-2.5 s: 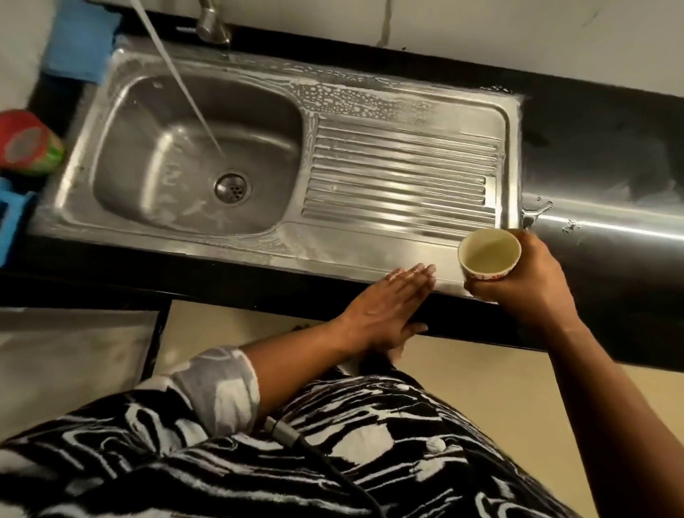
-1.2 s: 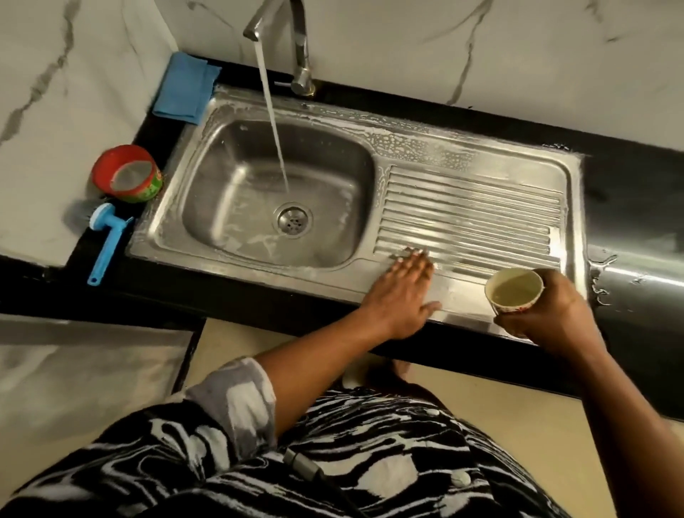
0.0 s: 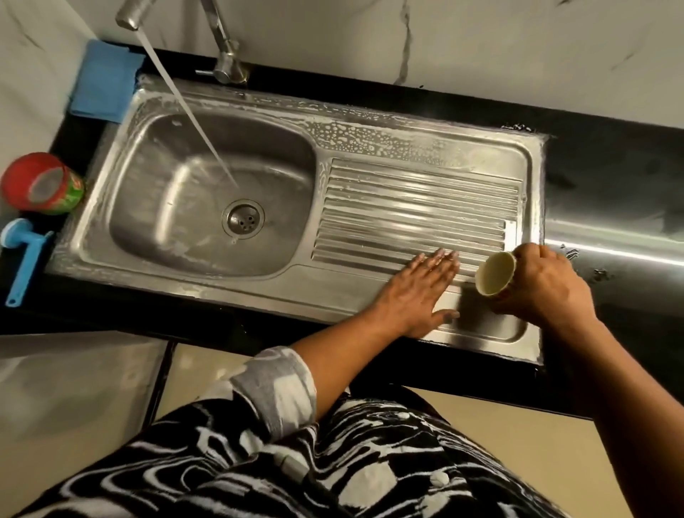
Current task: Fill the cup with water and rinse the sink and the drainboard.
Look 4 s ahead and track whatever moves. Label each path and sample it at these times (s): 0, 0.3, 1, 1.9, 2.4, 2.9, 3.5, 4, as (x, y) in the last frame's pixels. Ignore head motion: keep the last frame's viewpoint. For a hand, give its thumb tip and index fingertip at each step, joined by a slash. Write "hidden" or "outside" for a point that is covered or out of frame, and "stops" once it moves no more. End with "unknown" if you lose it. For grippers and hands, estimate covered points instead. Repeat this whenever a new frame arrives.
floral patterned cup: (501, 277) (439, 254) (552, 275) (445, 211) (308, 215) (172, 123) (186, 103) (185, 101)
left hand: (455, 309)/(450, 259) (383, 268)/(358, 226) (503, 318)/(512, 268) (390, 226)/(359, 188) (237, 218)/(211, 188) (163, 201)/(143, 165) (169, 215)/(153, 173) (172, 217)/(159, 172)
right hand: (486, 307)/(517, 259) (427, 269)/(461, 230) (525, 300)/(562, 263) (440, 234)/(465, 192) (294, 245)/(325, 203) (141, 137)/(190, 112) (155, 116)/(204, 92) (155, 119)/(201, 89)

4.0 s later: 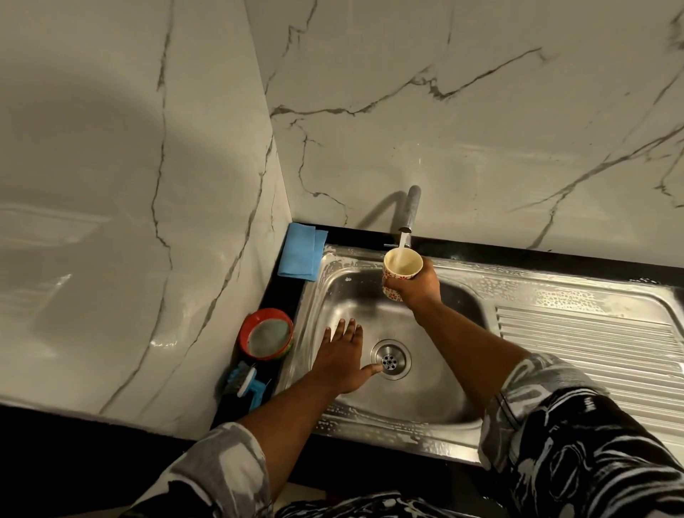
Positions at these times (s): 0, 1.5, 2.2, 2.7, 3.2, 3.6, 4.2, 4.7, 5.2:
floral patterned cup: (402, 270) (402, 271) (401, 270) (401, 267) (400, 265) (402, 263) (469, 308) outside outside
left hand: (379, 363)/(357, 322) (388, 354)/(366, 314) (386, 359)/(361, 316) (384, 359)/(360, 316) (381, 359)/(358, 316) (379, 359)/(358, 317) (428, 365)/(406, 327) (637, 380)/(622, 340) outside/(678, 335)
right hand: (381, 283)/(410, 260) (382, 283)/(412, 259) (380, 285)/(410, 258) (380, 282)/(410, 254) (380, 280)/(409, 253) (381, 279)/(411, 252) (452, 328)/(472, 296) outside outside

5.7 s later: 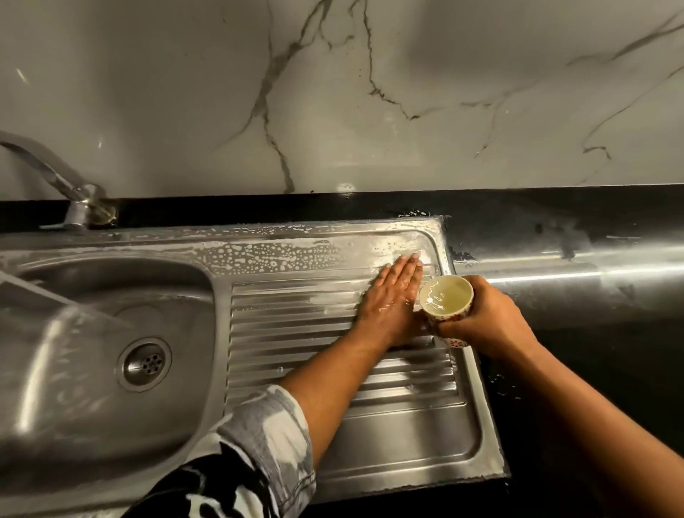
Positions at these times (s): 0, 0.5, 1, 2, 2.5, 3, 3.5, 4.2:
floral patterned cup: (447, 304) (431, 283) (393, 268) (290, 294) (314, 296) (309, 292) (427, 328) (433, 282)
left hand: (429, 313)/(416, 261) (416, 296)/(396, 248) (343, 285)/(305, 247) (240, 314)/(195, 283) (269, 307)/(227, 270) (301, 322)/(268, 280) (381, 351)/(352, 298) (423, 300)/(388, 258)
right hand: (433, 329)/(451, 286) (415, 309)/(439, 269) (379, 296)/(402, 251) (271, 323)/(301, 269) (304, 328)/(326, 268) (296, 322)/(323, 268) (410, 359)/(437, 312) (411, 307)/(452, 270)

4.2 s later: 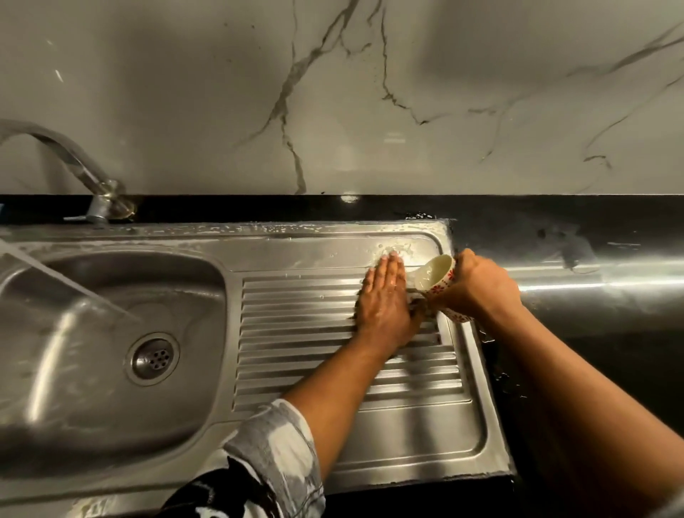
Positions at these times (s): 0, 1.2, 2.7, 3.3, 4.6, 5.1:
floral patterned cup: (440, 280) (309, 259) (266, 320) (21, 296) (1, 253) (5, 254)
left hand: (430, 298)/(396, 258) (262, 272)/(218, 247) (167, 370)/(144, 348) (18, 365)/outside (5, 336)/outside (14, 325)/outside
right hand: (418, 303)/(458, 269) (301, 286)/(322, 241) (260, 355)/(282, 291) outside/(52, 276) outside/(34, 229) outside/(35, 231)

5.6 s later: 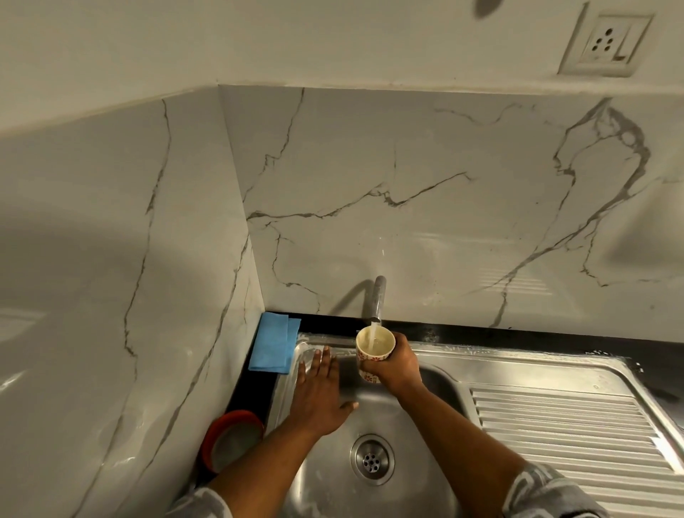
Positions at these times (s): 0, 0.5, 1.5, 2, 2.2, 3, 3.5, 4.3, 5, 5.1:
floral patterned cup: (374, 349) (374, 349) (372, 349) (372, 348) (381, 358) (680, 423) outside (668, 357) (658, 359) (652, 360)
left hand: (357, 397)/(333, 351) (362, 397)/(335, 351) (359, 401)/(335, 355) (360, 403)/(335, 358) (368, 413)/(341, 367) (617, 441)/(597, 397) (680, 409)/(674, 371) (643, 375)/(607, 347) (624, 389)/(590, 356) (602, 382)/(562, 354)
right hand: (357, 366)/(384, 337) (356, 366)/(383, 337) (355, 367)/(381, 336) (355, 366)/(381, 336) (364, 375)/(389, 344) (668, 447)/(676, 409) outside (670, 377)/(664, 344) (659, 378)/(653, 345) (653, 380)/(648, 346)

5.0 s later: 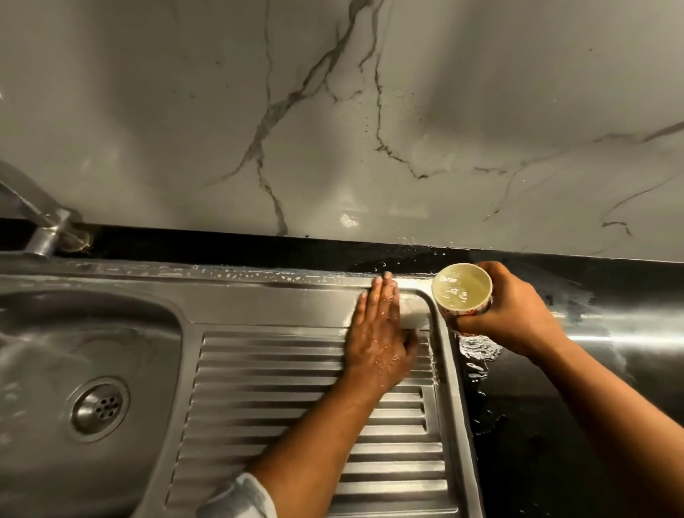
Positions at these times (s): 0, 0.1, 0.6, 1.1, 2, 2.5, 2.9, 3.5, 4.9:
floral patterned cup: (462, 295) (451, 297) (419, 303) (362, 311) (288, 285) (301, 289) (283, 287) (174, 279) (85, 271)
left hand: (416, 326)/(391, 282) (391, 319)/(355, 278) (406, 346)/(382, 297) (267, 328)/(211, 301) (259, 311)/(215, 274) (294, 342)/(264, 282) (166, 305)/(116, 278) (159, 311)/(120, 268) (69, 344)/(32, 274)
right hand: (449, 324)/(467, 272) (439, 327)/(458, 274) (409, 334)/(428, 276) (348, 344)/(372, 282) (276, 318)/(305, 257) (281, 324)/(317, 262) (268, 324)/(298, 262) (153, 314)/(192, 251) (62, 308)/(107, 245)

